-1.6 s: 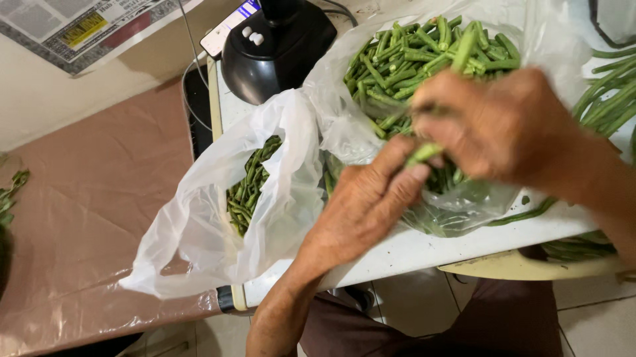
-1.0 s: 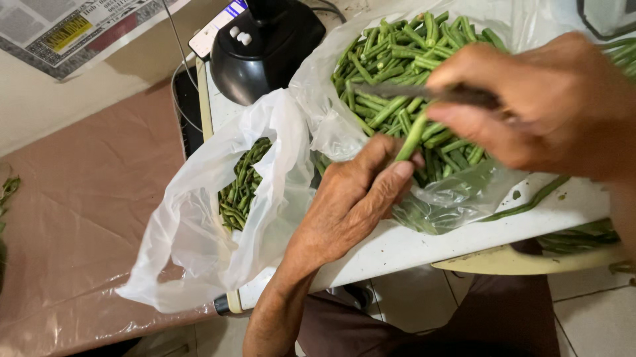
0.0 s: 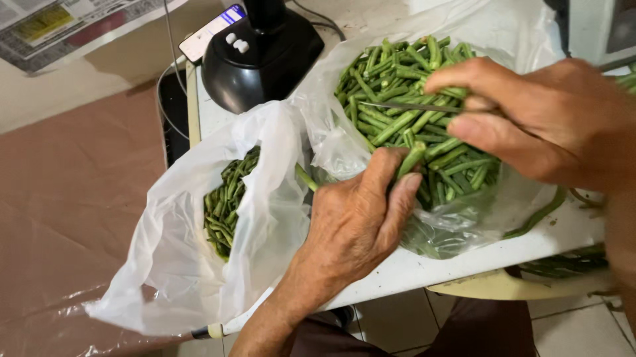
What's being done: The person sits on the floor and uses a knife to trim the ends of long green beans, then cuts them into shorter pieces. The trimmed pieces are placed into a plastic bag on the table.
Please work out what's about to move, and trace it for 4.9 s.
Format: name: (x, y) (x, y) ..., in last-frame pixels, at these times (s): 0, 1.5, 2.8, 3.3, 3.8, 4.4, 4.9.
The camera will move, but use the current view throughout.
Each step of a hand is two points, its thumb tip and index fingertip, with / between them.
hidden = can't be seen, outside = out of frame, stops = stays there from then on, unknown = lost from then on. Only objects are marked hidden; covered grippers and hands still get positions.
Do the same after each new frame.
knife with orange handle: (437, 108) (428, 118) (403, 143) (426, 158) (421, 168) (394, 144) (395, 152)
long green bean: (410, 161) (434, 173) (408, 161) (409, 171) (405, 152) (409, 162) (418, 159)
left hand: (415, 184)/(407, 166) (427, 187)/(418, 177) (416, 184)/(411, 177) (421, 187)/(412, 163) (395, 176)/(408, 179) (414, 176)/(408, 161) (419, 185)/(422, 167)
right hand: (462, 124)/(442, 90) (426, 124)/(420, 123) (411, 149)/(406, 151) (430, 175)/(416, 154) (429, 180)/(406, 134) (417, 156)/(421, 151) (413, 161)/(428, 154)

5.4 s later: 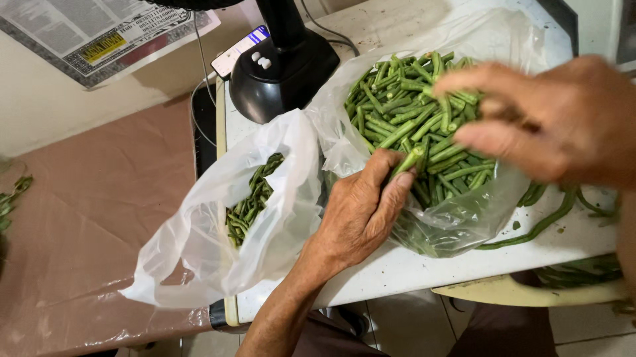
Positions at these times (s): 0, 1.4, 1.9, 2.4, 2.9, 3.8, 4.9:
knife with orange handle: (487, 111) (382, 179) (450, 117) hidden hidden outside outside
long green bean: (408, 162) (407, 135) (442, 186) (203, 237) hidden hidden hidden
left hand: (406, 177)/(406, 164) (375, 164)/(400, 174) (434, 201)/(435, 199) (211, 246)/(208, 235) (193, 222)/(176, 210) (265, 297)/(257, 270) (535, 227)/(527, 226)
right hand: (467, 137)/(446, 97) (399, 198)/(384, 145) (441, 124)/(434, 119) (438, 125)/(416, 77) (550, 139)/(547, 91) outside outside/(635, 221)

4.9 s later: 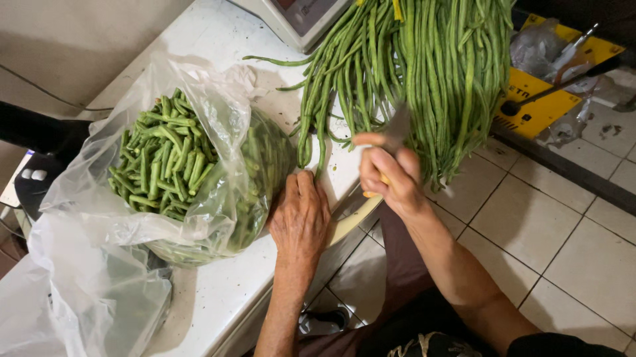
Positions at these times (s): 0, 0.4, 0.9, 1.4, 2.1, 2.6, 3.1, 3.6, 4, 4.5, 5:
knife with orange handle: (391, 141) (496, 108) (492, 107) (471, 125) hidden hidden (305, 271) (211, 328) outside outside outside
long green bean: hidden (464, 76) (463, 72) (454, 89) (362, 171) (275, 242) (202, 284) outside outside outside outside
left hand: (315, 182)/(309, 185) (315, 183)/(307, 183) (339, 201)/(332, 198) (389, 176)/(393, 157) (376, 131)/(403, 130) (252, 164)/(287, 164) (206, 281)/(242, 278) outside/(205, 343) outside outside outside
right hand: (374, 152)/(355, 140) (482, 115)/(476, 113) (460, 102)/(469, 99) (450, 139)/(447, 145) (368, 343)/(356, 335) (363, 349)/(344, 340) (314, 277)/(282, 245) (228, 338)/(193, 304) outside outside outside

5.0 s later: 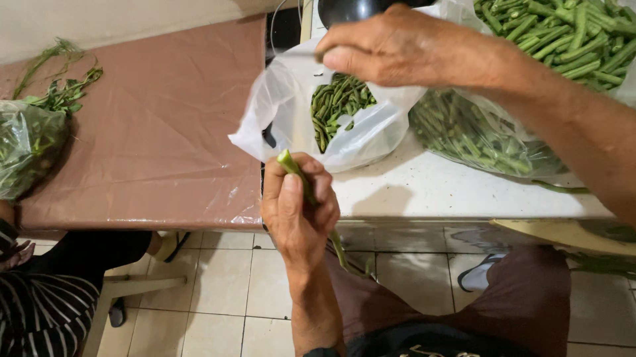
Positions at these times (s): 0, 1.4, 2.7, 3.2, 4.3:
knife with orange handle: (313, 54) (544, 43) (625, 1) (554, 37) outside
long green bean: (296, 174) (487, 128) (504, 113) (482, 123) (511, 113)
left hand: (290, 179)/(309, 171) (554, 31)/(541, 72) (559, 56)/(561, 81) (535, 42)/(531, 78) (561, 58)/(566, 83)
right hand: (336, 62)/(328, 57) (555, 67)/(555, 22) (585, 14)/(582, 22) (557, 63)/(549, 9) outside

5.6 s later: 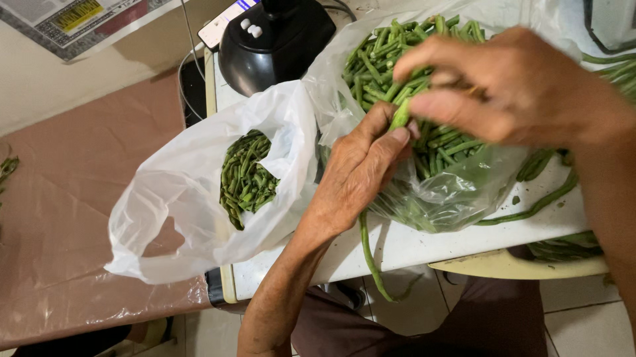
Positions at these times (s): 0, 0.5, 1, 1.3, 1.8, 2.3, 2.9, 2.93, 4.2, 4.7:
knife with orange handle: (452, 83) (419, 93) (390, 102) (387, 79) (431, 49) (478, 18) (409, 110) (402, 108) (394, 121) (431, 63)
long green bean: (383, 169) (375, 169) (367, 200) (378, 175) (395, 200) (342, 192) (335, 190) (334, 189) (368, 201) (375, 188)
left hand: (400, 127)/(409, 136) (389, 124)/(409, 137) (389, 123)/(404, 118) (398, 122)/(409, 119) (416, 155)/(426, 148) (353, 111)/(370, 115) (334, 100)/(359, 105) (335, 100)/(360, 106) (366, 119)/(396, 127) (397, 138)/(415, 158)
right hand: (412, 106)/(398, 79) (445, 72)/(413, 28) (403, 112)/(402, 87) (405, 89)/(403, 91) (405, 56)/(410, 53) (458, 50)/(485, 47) (434, 122)/(409, 106) (432, 124)/(409, 108) (406, 140)/(384, 93) (424, 78)/(423, 76)

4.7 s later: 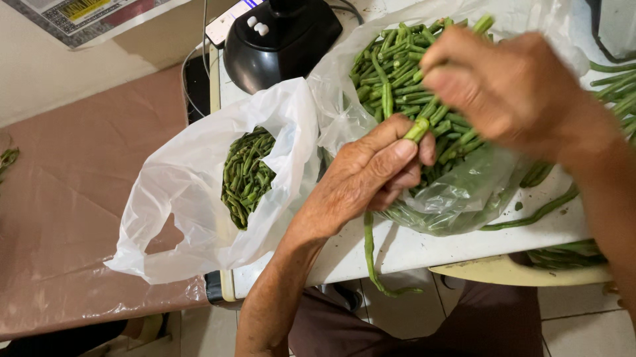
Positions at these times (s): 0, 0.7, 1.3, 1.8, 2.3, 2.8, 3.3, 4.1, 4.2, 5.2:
knife with orange handle: (437, 69) (469, 36) (401, 133) (405, 102) (445, 38) (465, 34) (400, 130) (452, 94) (401, 109) (395, 120)
long green bean: (378, 193) (385, 191) (368, 206) (378, 195) (368, 195) (385, 196) (364, 205) (371, 198) (372, 200) (363, 209)
left hand: (401, 144)/(419, 164) (399, 134)/(419, 152) (383, 129)/(395, 150) (418, 148)/(425, 150) (388, 134)/(400, 148) (405, 143)/(424, 155) (378, 134)/(395, 152) (400, 133)/(408, 149) (399, 134)/(410, 144) (399, 138)/(411, 128)
right hand: (430, 84)/(429, 83) (465, 66)/(455, 59) (414, 154)/(394, 95) (415, 103)/(415, 101) (447, 65)/(435, 47) (450, 73)/(453, 75) (409, 152)/(387, 92) (425, 112)/(413, 79) (420, 128)/(419, 112) (408, 133)/(406, 96)

